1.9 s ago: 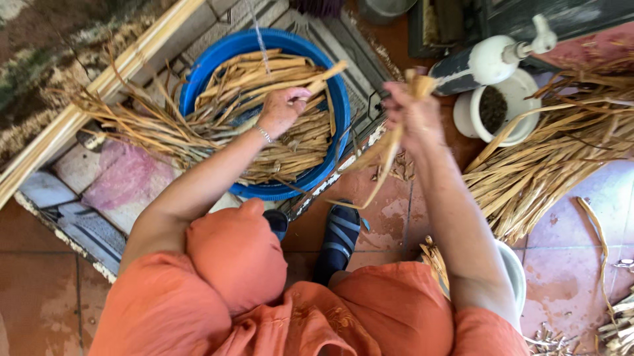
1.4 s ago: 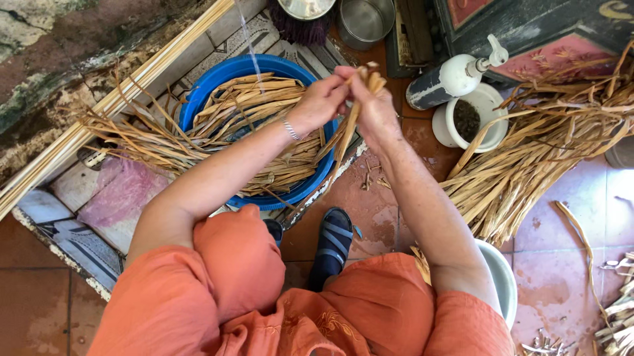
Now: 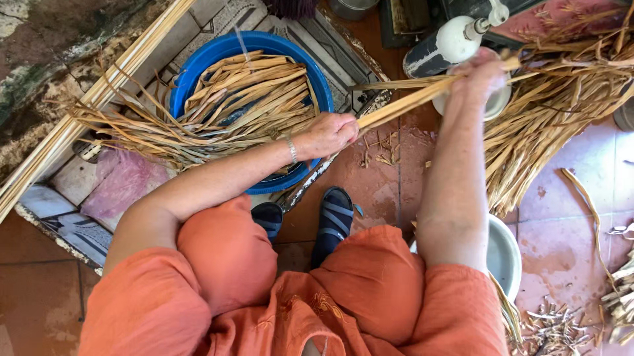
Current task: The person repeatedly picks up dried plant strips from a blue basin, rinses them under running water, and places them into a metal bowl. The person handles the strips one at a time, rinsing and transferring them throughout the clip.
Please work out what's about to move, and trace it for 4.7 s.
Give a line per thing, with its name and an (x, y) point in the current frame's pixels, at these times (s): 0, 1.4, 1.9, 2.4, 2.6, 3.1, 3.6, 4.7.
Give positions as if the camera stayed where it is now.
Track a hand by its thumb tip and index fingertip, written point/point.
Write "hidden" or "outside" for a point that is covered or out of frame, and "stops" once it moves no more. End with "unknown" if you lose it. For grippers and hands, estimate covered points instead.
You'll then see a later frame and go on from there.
bunch of dried plant strips: (421, 96) (401, 90) (355, 102) (341, 85) (346, 84) (369, 80) (416, 101) outside
left hand: (352, 127)/(349, 141) (260, 126)/(264, 122) (273, 96)/(281, 84) (334, 67)/(338, 71) (347, 58)/(346, 67) (354, 92)/(354, 110) (339, 130)/(329, 145) (239, 62)/(231, 54)
right hand: (500, 60)/(489, 55) (451, 37)/(437, 47) (355, 58)/(347, 65) (344, 47)/(329, 44) (360, 35)/(351, 41) (410, 33)/(397, 38) (497, 71)/(488, 65) outside

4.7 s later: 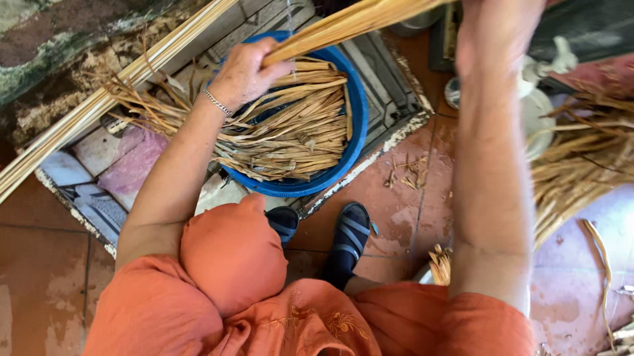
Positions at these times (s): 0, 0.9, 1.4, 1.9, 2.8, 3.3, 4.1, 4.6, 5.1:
bunch of dried plant strips: (362, 18) (285, 103) (345, 71) outside (496, 313) (490, 295) stops
bunch of dried plant strips: hidden hidden hidden hidden hidden hidden (340, 94) (330, 96) (372, 119)
left hand: (292, 67)/(284, 57) (253, 127)/(260, 120) (265, 112)/(266, 103) (250, 122)/(246, 96) (242, 131)/(239, 115) (289, 133)/(285, 122) (307, 121)/(310, 114) (351, 83)/(350, 101) (355, 130)/(349, 143)
right hand: outside (304, 140)/(299, 126) (388, 77)/(388, 81) outside (456, 250)/(466, 241) (469, 229)/(481, 213) (399, 56)/(383, 53) (367, 61)/(350, 64) (425, 86)/(424, 77)

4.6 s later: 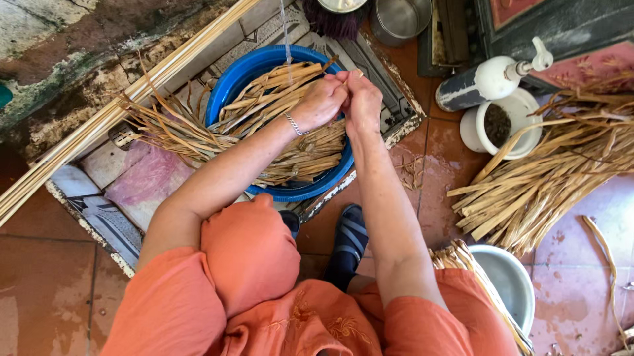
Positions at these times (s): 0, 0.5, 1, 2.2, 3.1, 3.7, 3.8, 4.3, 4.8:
bunch of dried plant strips: (322, 104) (363, 125) (389, 139) (350, 126) (364, 130) (412, 135) (412, 135) (378, 136) (356, 149)
left hand: (341, 91)/(341, 108) (347, 135)/(342, 147) (293, 155)/(285, 159) (311, 132)/(309, 122) (376, 104)/(369, 119) (346, 149)/(338, 155) (327, 147)/(317, 155) (280, 130)/(284, 126) (289, 112)/(285, 115)
right hand: (354, 70)/(339, 74) (410, 93)/(408, 85) (500, 120)/(493, 112) (371, 91)/(365, 87) (404, 78)/(400, 72) (521, 112)/(516, 103) (525, 113)/(523, 105) (430, 73)/(414, 75) (377, 101)/(364, 104)

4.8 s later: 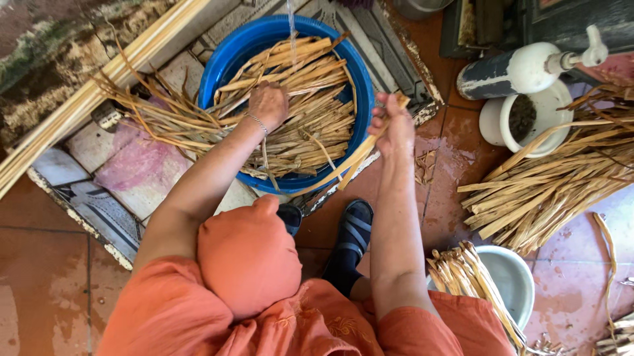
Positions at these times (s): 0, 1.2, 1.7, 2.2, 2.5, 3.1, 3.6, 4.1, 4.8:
bunch of dried plant strips: (365, 148) (346, 134) (382, 114) (402, 127) (416, 135) (433, 144) (370, 135) (348, 149) (346, 137)
left hand: (290, 97)/(284, 100) (370, 91)/(363, 104) (371, 123)/(370, 139) (368, 149)/(365, 165) (362, 162)/(357, 176) (330, 168)/(321, 179) (265, 127)/(266, 116) (289, 118)/(280, 115) (324, 122)/(325, 110)
right hand: (393, 95)/(377, 97) (387, 75)/(375, 72) (431, 75)/(421, 75) (472, 95)/(471, 89) (500, 104)/(500, 97) (556, 139)/(554, 133) (401, 86)/(406, 85) (363, 105)/(358, 106) (362, 86)/(365, 82)

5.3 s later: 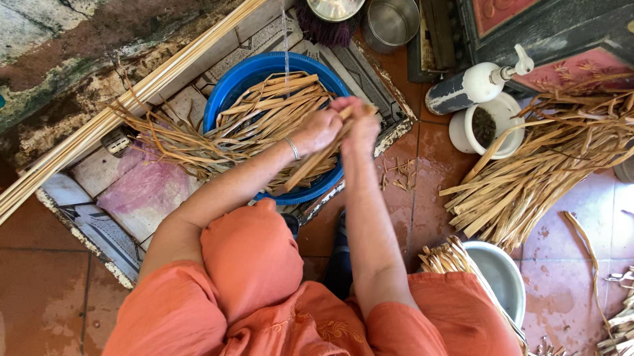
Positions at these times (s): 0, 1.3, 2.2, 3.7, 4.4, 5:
bunch of dried plant strips: (325, 150) (360, 134) (333, 143) (395, 139) (320, 153) (319, 152)
left hand: (338, 119)/(337, 129) (262, 130)/(268, 118) (300, 144)/(299, 136) (329, 158)/(322, 171) (273, 122)/(272, 117) (284, 121)/(283, 113)
right hand: (357, 100)/(348, 100) (383, 86)/(395, 84) (358, 95)/(353, 91) (480, 115)/(479, 113) (328, 115)/(334, 111) (336, 110)/(328, 109)

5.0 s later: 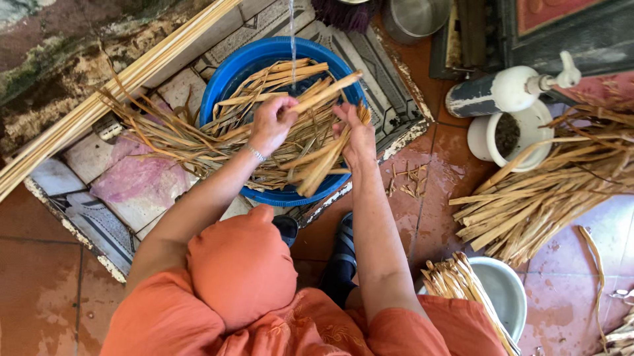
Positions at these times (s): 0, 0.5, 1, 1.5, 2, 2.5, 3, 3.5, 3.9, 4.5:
bunch of dried plant strips: (332, 153) (338, 140) (351, 133) (394, 114) (415, 140) (415, 152) (368, 130) (300, 139) (311, 157) (341, 122)
left hand: (294, 116)/(294, 107) (344, 101)/(340, 105) (374, 104)/(364, 114) (379, 122)/(371, 139) (365, 160)/(356, 173) (339, 180)/(328, 190) (265, 136)/(276, 131) (264, 144)/(266, 136) (279, 118)/(279, 119) (352, 70)/(350, 71)
right hand: (354, 107)/(345, 105) (355, 89)/(349, 81) (410, 74)/(398, 72) (445, 73)/(434, 73) (502, 110)/(496, 104) (511, 130)/(505, 127) (417, 86)/(419, 86) (287, 159)/(288, 151) (307, 139)/(309, 135) (365, 55)/(360, 53)

